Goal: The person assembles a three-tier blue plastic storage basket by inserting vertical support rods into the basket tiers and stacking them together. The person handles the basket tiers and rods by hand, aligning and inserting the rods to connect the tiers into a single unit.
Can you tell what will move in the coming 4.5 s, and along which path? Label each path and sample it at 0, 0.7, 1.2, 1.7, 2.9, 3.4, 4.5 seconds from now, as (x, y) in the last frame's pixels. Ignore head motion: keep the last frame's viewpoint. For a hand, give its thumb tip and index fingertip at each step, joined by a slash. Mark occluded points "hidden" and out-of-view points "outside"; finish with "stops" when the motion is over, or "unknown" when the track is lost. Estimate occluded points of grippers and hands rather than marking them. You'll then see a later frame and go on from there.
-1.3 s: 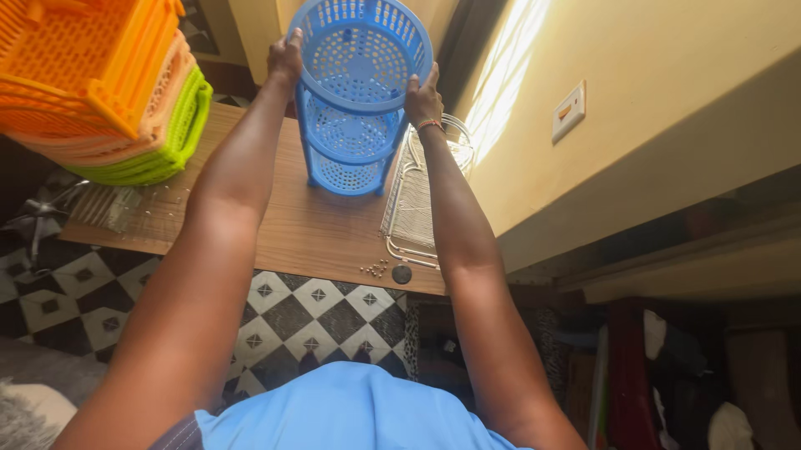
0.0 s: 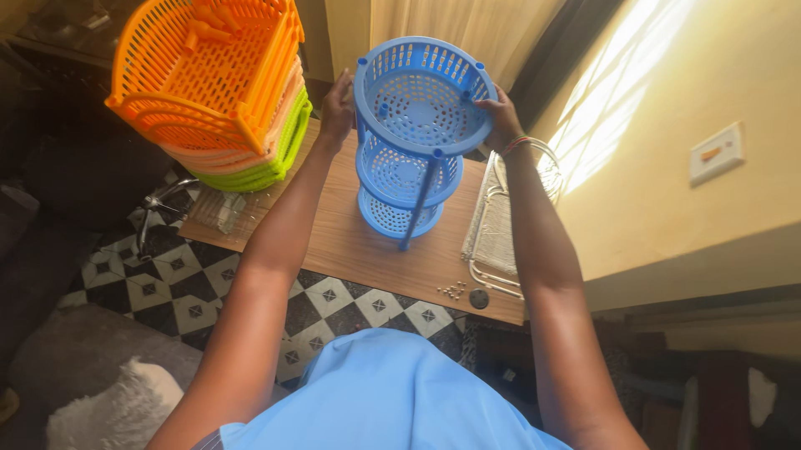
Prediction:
blue three-tier plastic basket rack: (416, 135) (412, 124) (416, 118) (415, 118) (407, 127) (402, 122) (404, 115)
left hand: (357, 91)/(347, 69) (357, 90)/(356, 72) (349, 87)/(361, 76) (349, 69)/(357, 71) (343, 52)/(338, 59) (364, 106)/(345, 82) (372, 64)/(347, 37)
right hand: (478, 102)/(477, 82) (462, 128)/(499, 103) (479, 115)/(499, 79) (476, 115)/(499, 79) (450, 128)/(461, 118) (450, 137)/(456, 128) (464, 86)/(478, 71)

